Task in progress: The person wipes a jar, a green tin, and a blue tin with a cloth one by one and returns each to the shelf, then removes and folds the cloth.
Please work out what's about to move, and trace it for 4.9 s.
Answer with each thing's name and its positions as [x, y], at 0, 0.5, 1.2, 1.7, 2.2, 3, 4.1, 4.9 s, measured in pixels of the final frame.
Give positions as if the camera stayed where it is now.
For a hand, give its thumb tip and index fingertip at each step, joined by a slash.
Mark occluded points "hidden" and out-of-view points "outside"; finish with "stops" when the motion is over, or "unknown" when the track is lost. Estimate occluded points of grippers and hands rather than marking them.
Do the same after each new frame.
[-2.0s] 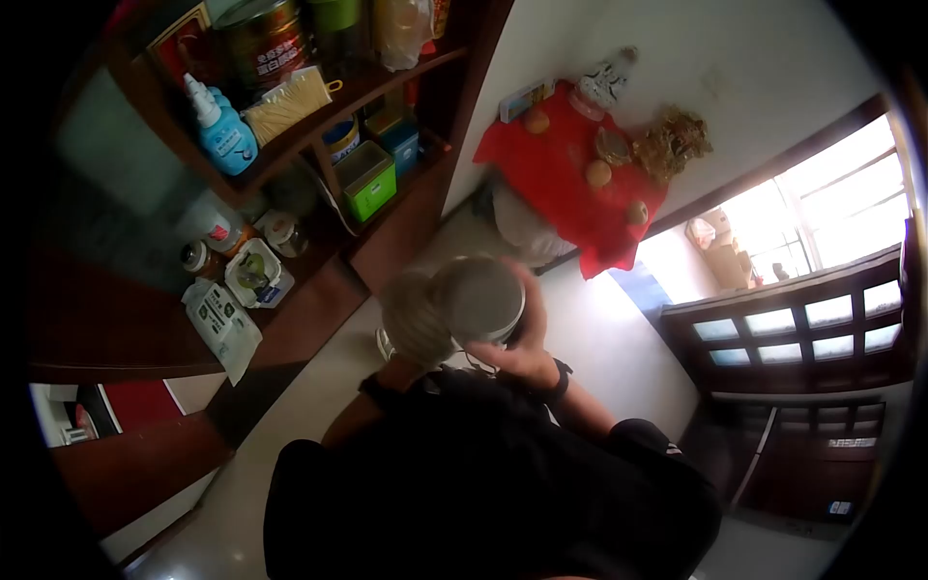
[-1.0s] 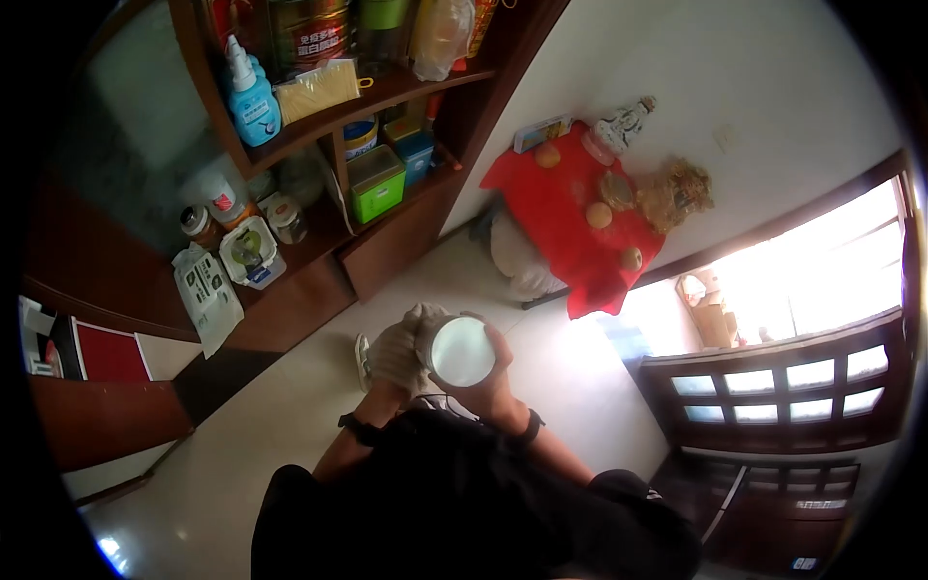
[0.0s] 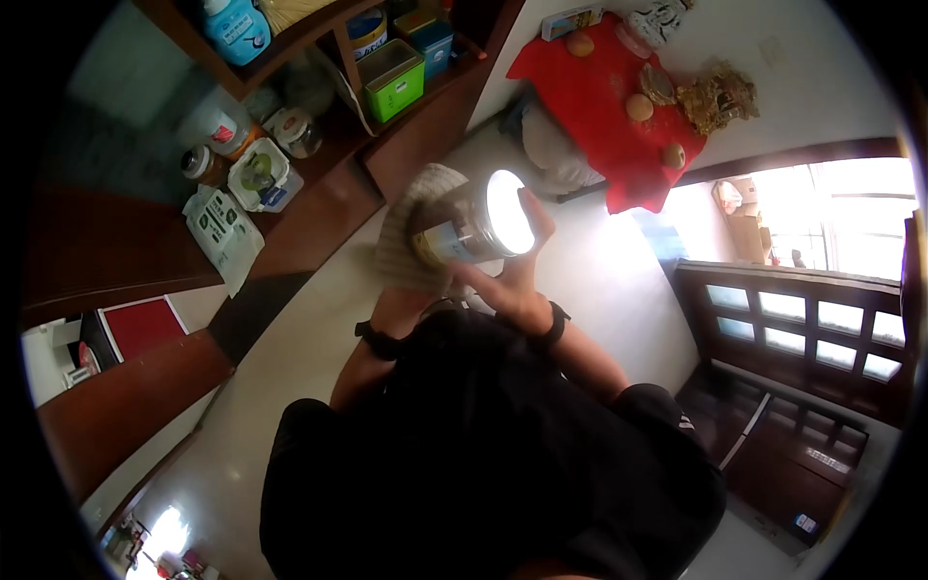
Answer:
clear jar with silver lid: [470, 222] [448, 224] [419, 192] [410, 256] [460, 249] [344, 184] [336, 102] [333, 103]
beige striped cloth: [409, 228] [359, 215] [315, 231] [338, 263] [391, 267] [322, 262] [283, 219] [282, 228]
left hand: [438, 242]/[426, 205] [364, 172]/[389, 147] [373, 233]/[365, 175] [397, 298]/[373, 224] [452, 299]/[428, 229] [341, 248]/[337, 234] [303, 211]/[310, 190] [301, 229]/[304, 217]
right hand: [450, 270]/[524, 193] [414, 267]/[511, 163] [398, 252]/[469, 147] [421, 306]/[422, 209] [458, 302]/[502, 210] [337, 217]/[323, 144] [321, 127]/[316, 94] [325, 121]/[317, 93]

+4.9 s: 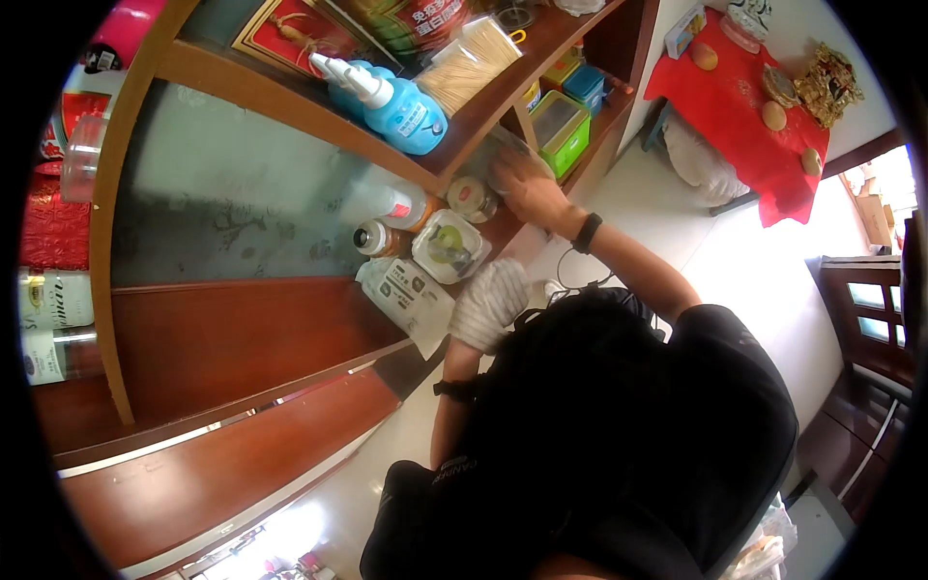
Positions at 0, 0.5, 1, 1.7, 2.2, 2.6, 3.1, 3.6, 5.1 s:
beige striped cloth: [490, 303] [526, 300] [623, 300] [596, 201] [560, 207] [548, 234] [545, 235] [604, 172] [691, 112]
left hand: [511, 303]/[510, 291] [543, 286]/[537, 279] [617, 279]/[622, 268] [622, 213]/[615, 195] [594, 221]/[582, 204] [569, 234]/[569, 229] [573, 239]/[570, 231] [634, 177]/[625, 161] [687, 97]/[673, 95]
right hand: [513, 192]/[498, 164] [561, 261]/[550, 243] [657, 283]/[649, 273] [562, 124]/[553, 115] [563, 129]/[559, 118] [554, 126]/[542, 112] [559, 123]/[549, 115] [588, 101]/[573, 88] [709, 100]/[704, 75]

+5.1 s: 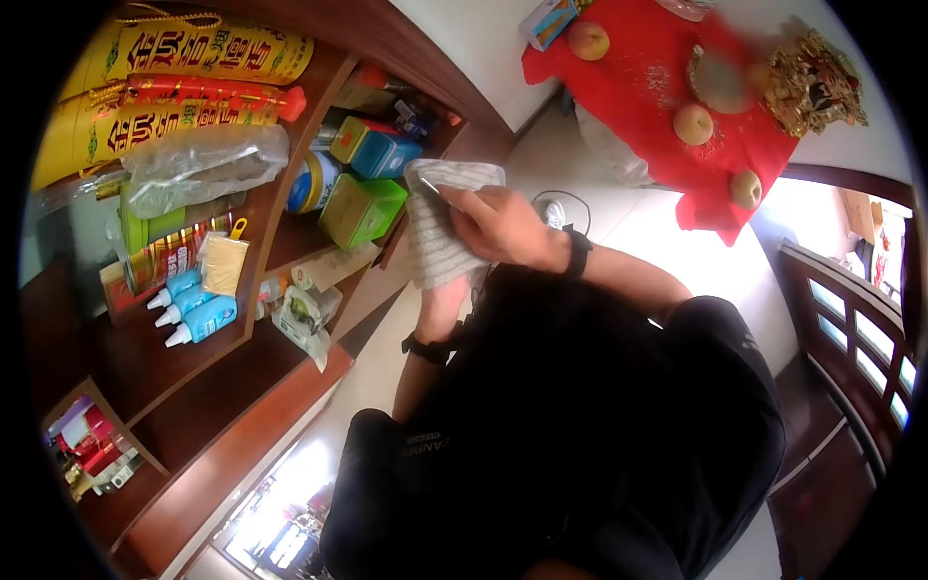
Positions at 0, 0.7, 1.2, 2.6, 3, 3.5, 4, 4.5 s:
beige striped cloth: [444, 228] [389, 226] [349, 262] [448, 274] [421, 298] [382, 322] [398, 320] [380, 316]
small flat silver card: [436, 190] [384, 208] [333, 232] [391, 136] [359, 141] [352, 146] [350, 148] [342, 153]
left hand: [425, 222]/[435, 193] [373, 229]/[387, 199] [341, 262]/[347, 236] [441, 268]/[442, 262] [432, 287]/[426, 274] [393, 305]/[388, 293] [390, 310]/[394, 293] [378, 319]/[378, 296]
right hand: [457, 219]/[443, 191] [413, 226]/[387, 202] [366, 255]/[323, 243] [400, 141]/[407, 141] [355, 139]/[364, 137] [349, 134]/[355, 139] [347, 135]/[359, 143] [344, 147]/[355, 150]

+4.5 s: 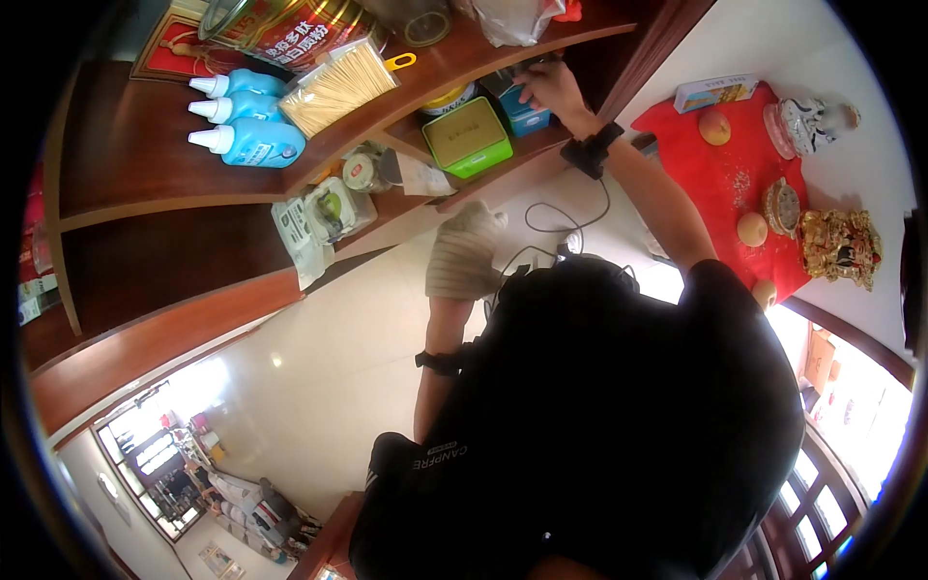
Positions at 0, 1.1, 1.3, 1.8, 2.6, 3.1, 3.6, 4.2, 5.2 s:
beige striped cloth: [464, 252] [467, 240] [470, 238] [468, 239] [489, 243] [559, 170] [563, 153] [529, 208] [423, 287]
green tin with gold lid: [467, 139] [467, 139] [459, 147] [463, 151] [522, 172] [593, 217] [584, 208] [614, 193] [486, 331]
left hand: [463, 254]/[470, 231] [489, 233]/[492, 212] [493, 231]/[496, 208] [491, 229]/[492, 206] [495, 225]/[500, 208] [554, 205]/[554, 183] [545, 189]/[543, 164] [528, 188]/[542, 164] [456, 283]/[452, 256]
right hand: [517, 76]/[518, 85] [483, 152]/[458, 126] [482, 149]/[458, 124] [485, 157]/[466, 117] [545, 201]/[549, 134] [608, 261]/[623, 177] [607, 260]/[641, 167] [623, 245]/[662, 169] [470, 375]/[501, 321]

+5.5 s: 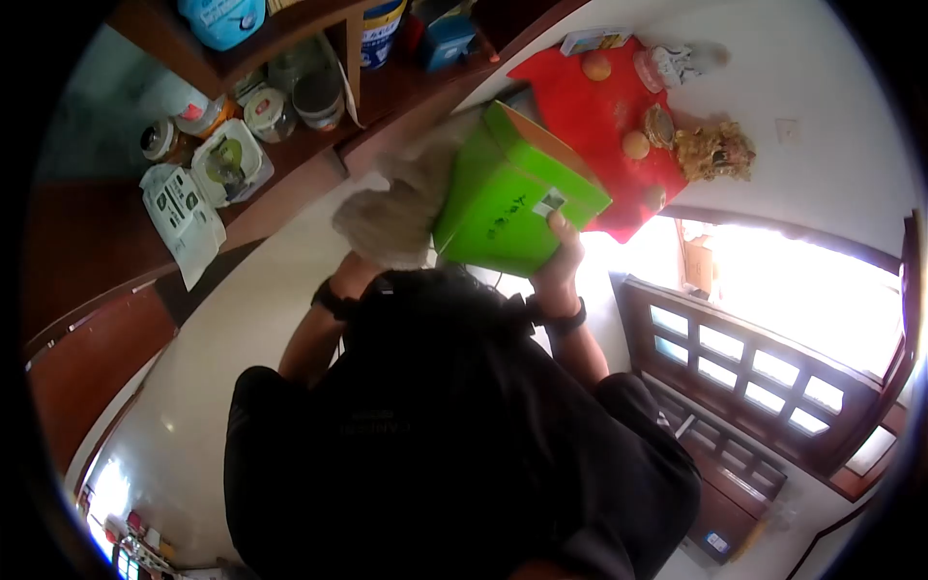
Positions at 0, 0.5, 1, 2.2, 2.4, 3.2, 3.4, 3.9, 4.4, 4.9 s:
beige striped cloth: [394, 207] [473, 199] [467, 196] [475, 180] [436, 198] [472, 189] [470, 204] [463, 175] [489, 196] [431, 162]
green tin with gold lid: [515, 193] [574, 192] [542, 186] [535, 195] [515, 214] [573, 192] [573, 187] [553, 183] [581, 160] [533, 187]
left hand: [428, 225]/[421, 188] [479, 245]/[475, 205] [487, 234]/[487, 190] [479, 201]/[493, 175] [427, 203]/[437, 186] [499, 194]/[507, 157] [495, 194]/[503, 156] [498, 168]/[498, 123] [505, 195]/[505, 170] [478, 187]/[485, 159]
right hand: [551, 218]/[531, 189] [591, 207]/[573, 185] [519, 220]/[560, 186] [505, 218]/[556, 159] [498, 246]/[530, 175] [623, 222]/[593, 182] [627, 217]/[598, 179] [589, 214]/[568, 172] [536, 209]/[561, 184] [565, 262]/[577, 207]

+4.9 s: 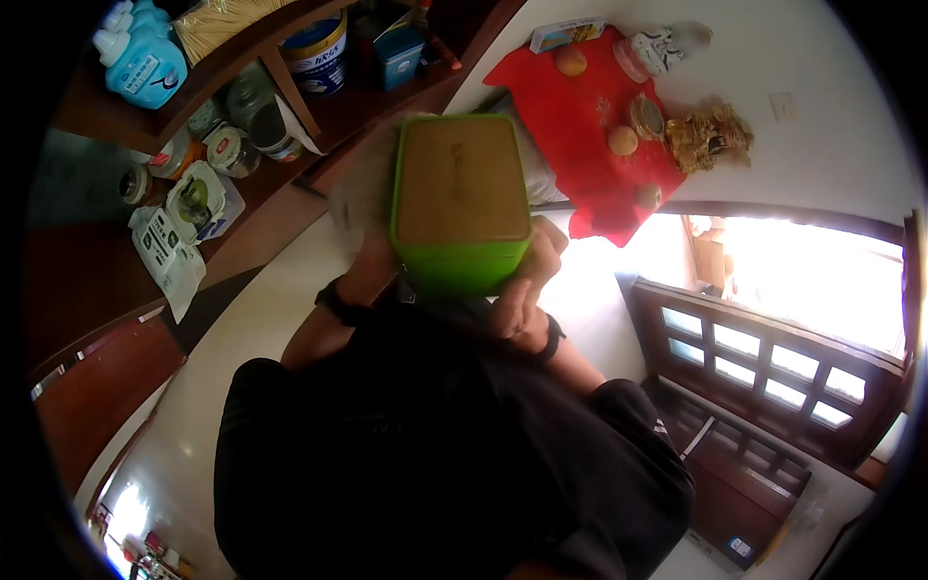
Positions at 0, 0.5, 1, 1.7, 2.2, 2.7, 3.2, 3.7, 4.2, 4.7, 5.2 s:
beige striped cloth: [367, 186] [385, 189] [393, 180] [434, 221] [405, 231] [402, 208] [465, 172] [456, 186] [420, 165] [436, 169] [383, 178]
green tin with gold lid: [460, 200] [462, 228] [459, 244] [496, 269] [494, 259] [504, 195] [539, 187] [529, 206] [526, 174] [559, 175] [499, 187]
left hand: [418, 206]/[426, 174] [424, 208]/[427, 169] [417, 201]/[420, 165] [492, 217]/[499, 166] [454, 215]/[465, 188] [412, 163]/[424, 121] [511, 220]/[518, 158] [482, 225]/[492, 170] [441, 191]/[443, 149] [476, 150]/[486, 112] [421, 179]/[426, 155]
right hand: [505, 283]/[517, 217] [483, 282]/[482, 177] [479, 296]/[469, 195] [537, 294]/[501, 232] [519, 291]/[509, 227] [494, 236]/[533, 184] [482, 210]/[564, 153] [466, 217]/[552, 164] [487, 220]/[588, 165] [566, 218]/[608, 187] [487, 287]/[551, 174]

